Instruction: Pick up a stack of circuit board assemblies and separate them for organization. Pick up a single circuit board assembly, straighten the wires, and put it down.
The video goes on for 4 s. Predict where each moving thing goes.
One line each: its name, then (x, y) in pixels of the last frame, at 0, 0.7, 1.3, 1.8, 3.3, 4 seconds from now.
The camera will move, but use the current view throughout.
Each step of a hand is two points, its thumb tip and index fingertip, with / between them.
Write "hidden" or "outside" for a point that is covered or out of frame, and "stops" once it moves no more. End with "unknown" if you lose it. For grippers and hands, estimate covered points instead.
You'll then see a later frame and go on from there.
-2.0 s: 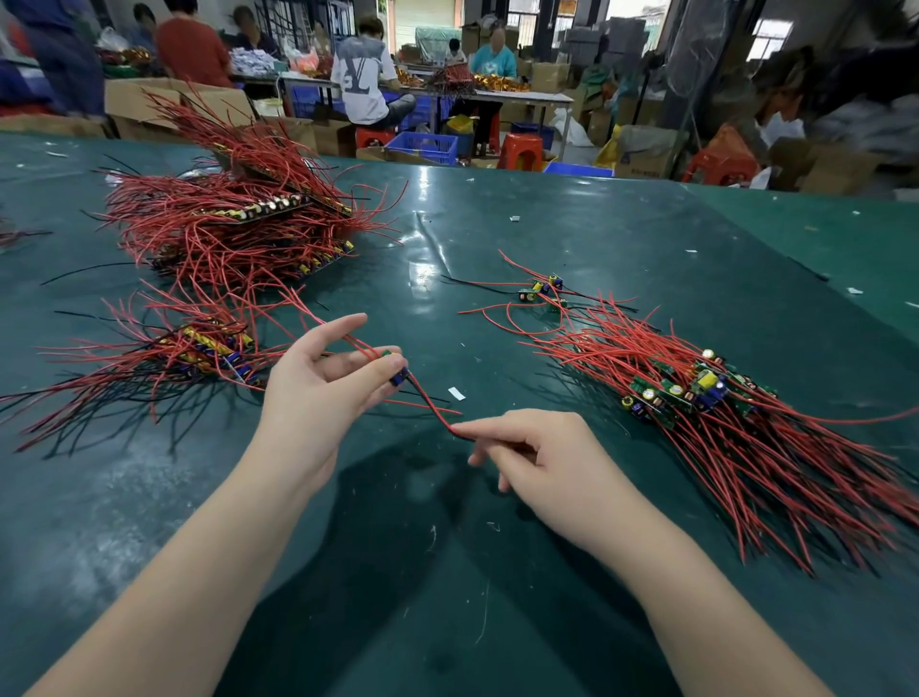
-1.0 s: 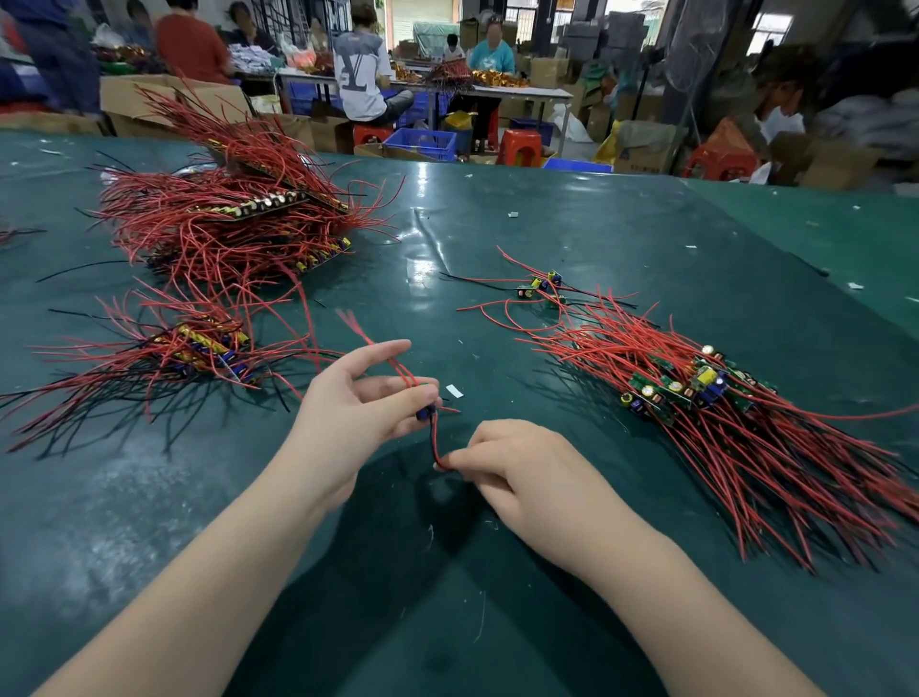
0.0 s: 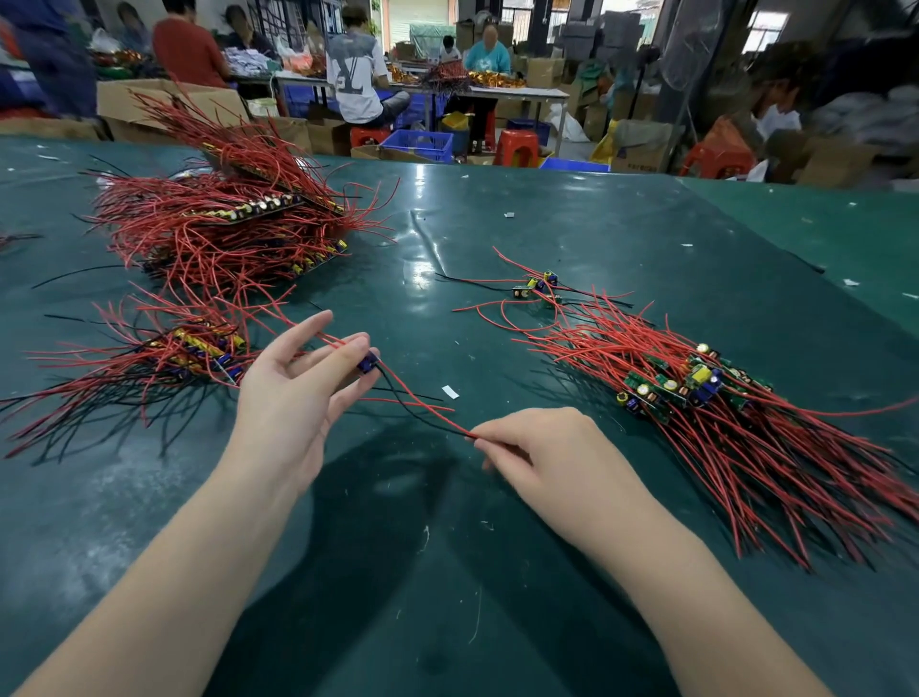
small circuit board with red and black wires: (363, 361) (381, 362) (414, 379) (379, 360) (717, 320) hidden
left hand: (363, 336)/(337, 309) (377, 340)/(350, 310) (411, 362)/(383, 329) (372, 345)/(346, 314) (444, 394)/(461, 358) (304, 359)/(302, 347)
right hand: (482, 435)/(480, 451) (484, 431)/(473, 436) (479, 406)/(493, 435) (491, 419)/(485, 443) (753, 331)/(738, 322) (616, 360)/(586, 326)

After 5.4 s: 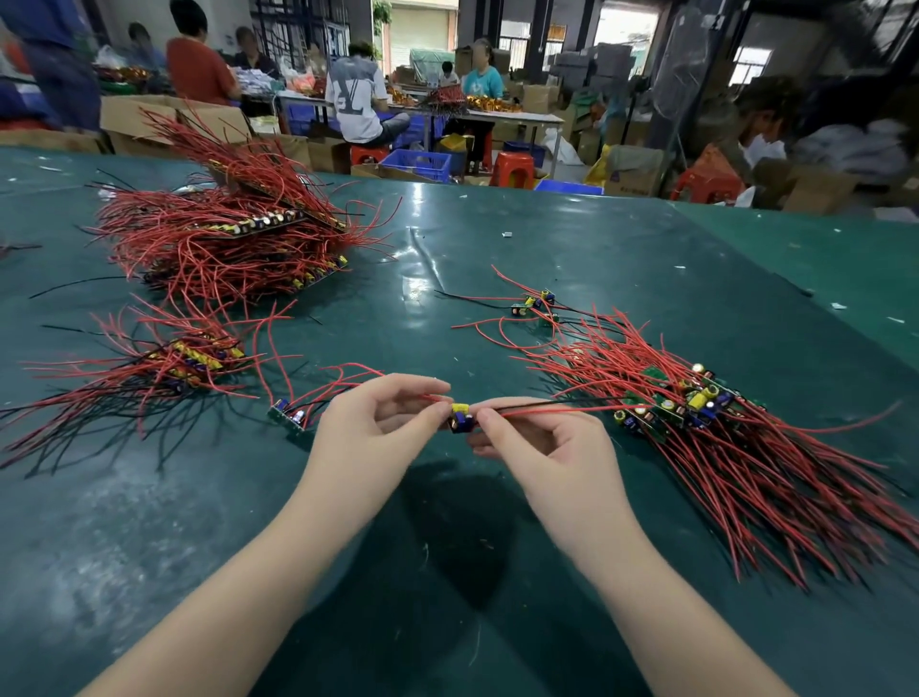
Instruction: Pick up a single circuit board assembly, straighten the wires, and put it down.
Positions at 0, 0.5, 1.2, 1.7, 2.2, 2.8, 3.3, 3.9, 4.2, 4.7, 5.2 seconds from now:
small circuit board with red and black wires: (461, 417) (460, 399) (463, 402) (465, 399) (474, 400) (468, 406) (474, 411) (458, 396) (453, 394) (454, 396) (447, 391)
left hand: (442, 409)/(451, 390) (439, 391)/(440, 376) (440, 393)/(437, 371) (432, 397)/(440, 370) (438, 396)/(454, 376) (454, 411)/(469, 389) (473, 421)/(471, 395) (464, 402)/(458, 380) (452, 400)/(447, 381) (462, 402)/(456, 375) (457, 393)/(452, 369)
right hand: (482, 415)/(468, 416) (478, 416)/(486, 406) (483, 420)/(473, 409) (491, 413)/(474, 379) (499, 416)/(481, 394) (496, 417)/(497, 406) (508, 406)/(511, 394) (517, 407)/(518, 401) (508, 415)/(516, 405) (527, 410)/(524, 394) (538, 385)/(540, 380)

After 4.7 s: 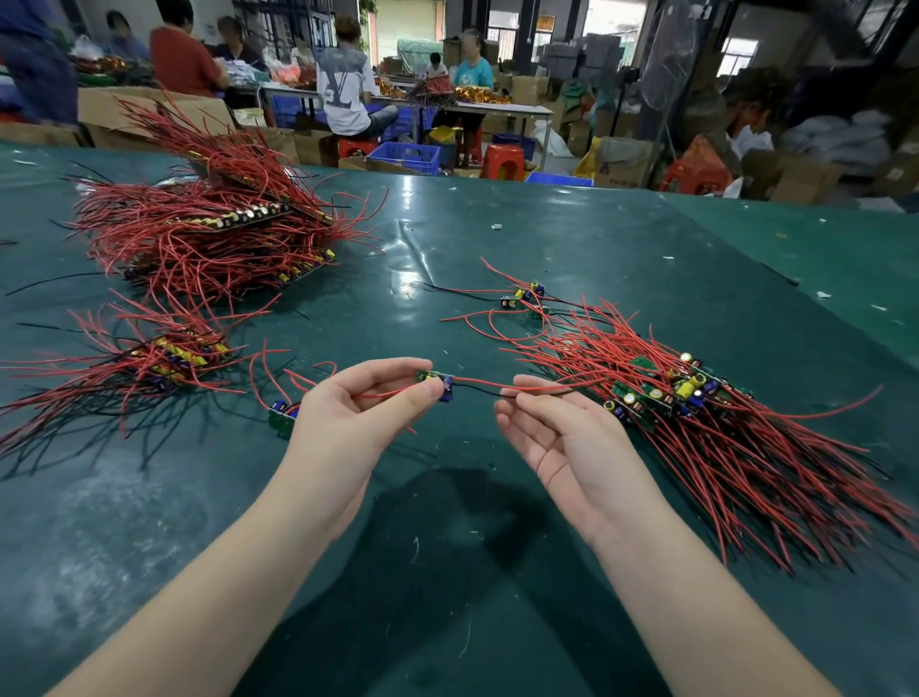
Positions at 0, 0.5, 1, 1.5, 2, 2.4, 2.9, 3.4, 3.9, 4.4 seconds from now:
small circuit board with red and black wires: (437, 385) (429, 381) (422, 375) (409, 373) (416, 376) (404, 371) (406, 365) (428, 380) (473, 386) (473, 396)
left hand: (445, 391)/(440, 365) (440, 383)/(435, 359) (420, 379)/(416, 358) (401, 371)/(402, 357) (408, 374)/(410, 360) (392, 366)/(397, 353) (390, 364)/(398, 350) (417, 378)/(429, 363) (438, 391)/(447, 371) (435, 398)/(433, 372)
right hand: (513, 400)/(509, 384) (523, 375)/(525, 369) (539, 366)/(534, 362) (544, 352)/(522, 356) (550, 356)/(536, 345) (552, 366)/(543, 364) (564, 354)/(553, 348) (487, 402)/(476, 377) (485, 402)/(475, 387) (473, 411)/(463, 392)

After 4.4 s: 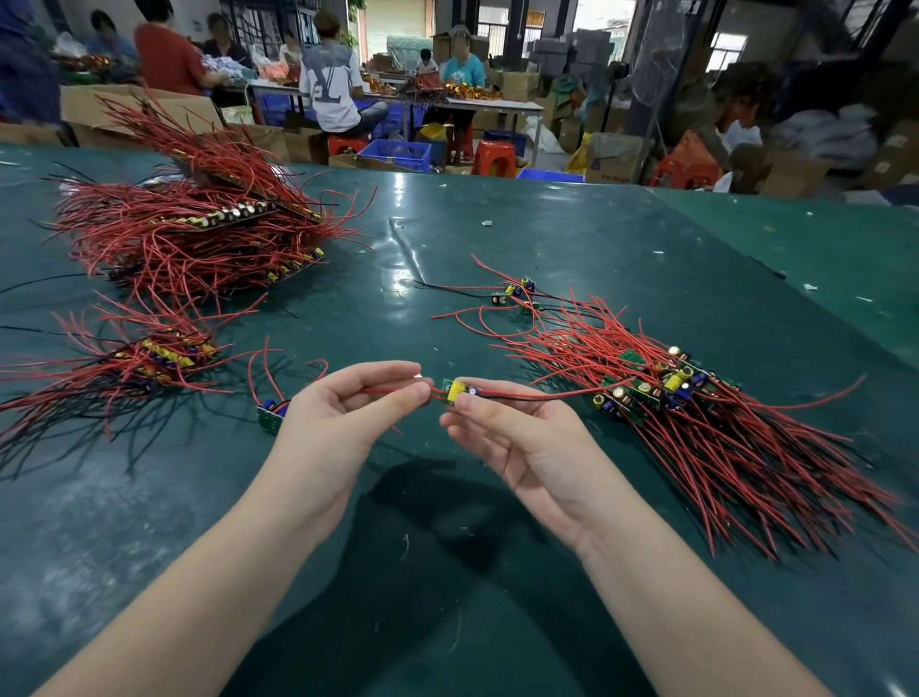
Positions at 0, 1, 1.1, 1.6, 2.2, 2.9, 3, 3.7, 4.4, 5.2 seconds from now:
small circuit board with red and black wires: (461, 392) (463, 388) (471, 380) (465, 383) (443, 396) (455, 386) (462, 383) (452, 395) (460, 390) (480, 373)
left hand: (423, 394)/(421, 368) (417, 391)/(427, 366) (414, 382)/(431, 359) (391, 357)/(373, 308) (368, 350)/(373, 336) (342, 333)/(353, 319) (340, 331)/(350, 316) (321, 339)/(328, 323) (307, 336)/(320, 327) (318, 337)/(332, 338)
right hand: (461, 407)/(452, 388) (463, 405)/(453, 378) (471, 397)/(461, 370) (468, 406)/(456, 374) (450, 418)/(432, 388) (463, 404)/(446, 379) (471, 397)/(454, 375) (459, 416)/(442, 387) (466, 404)/(450, 383) (484, 387)/(472, 367)

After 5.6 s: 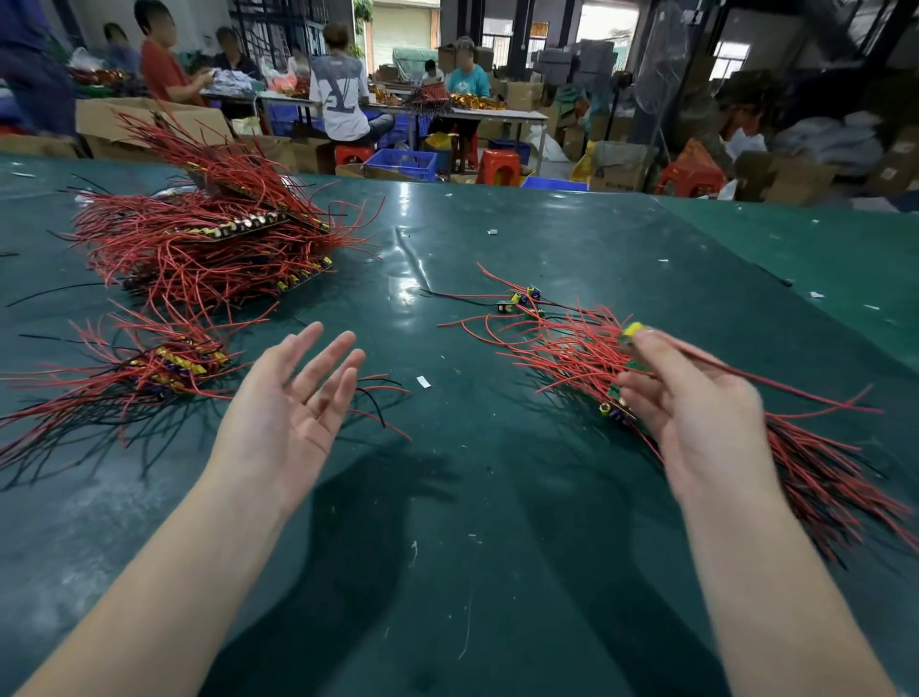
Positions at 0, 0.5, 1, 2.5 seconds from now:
small circuit board with red and black wires: (632, 335) (714, 337) (739, 372) (705, 370)
left hand: (300, 335)/(323, 323) (312, 348)/(339, 336) (305, 351)/(329, 339) (354, 391)/(361, 388)
right hand: (630, 334)/(633, 329) (715, 342)/(716, 340) (741, 349)/(718, 373) (534, 402)/(505, 397)

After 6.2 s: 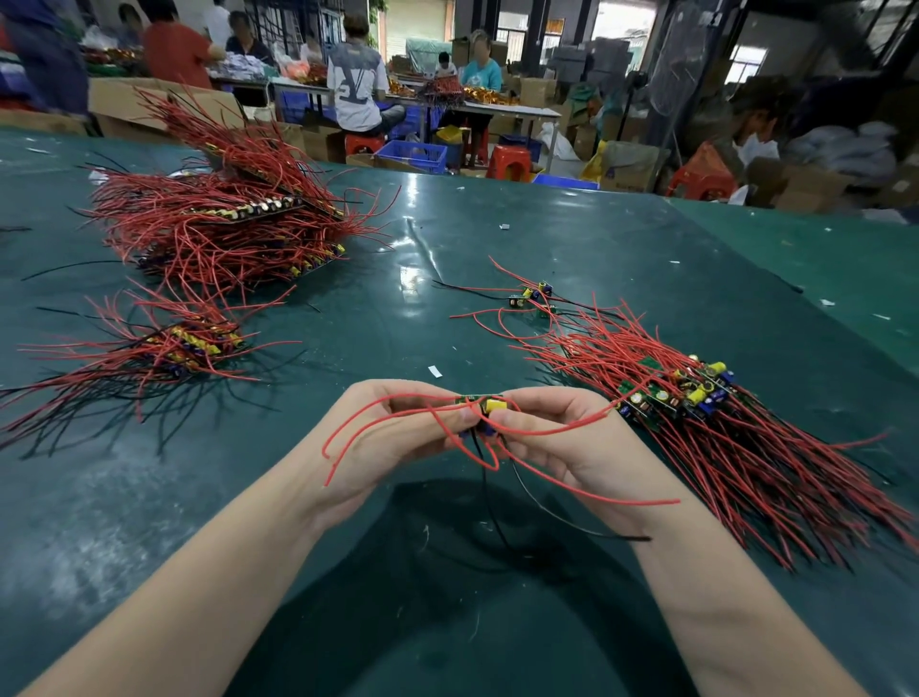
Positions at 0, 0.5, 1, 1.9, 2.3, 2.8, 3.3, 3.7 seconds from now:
small circuit board with red and black wires: hidden hidden (433, 381) (280, 376) stops
small circuit board with red and black wires: hidden hidden (516, 391) (492, 405) (465, 403) (470, 441) (494, 447) (503, 446)

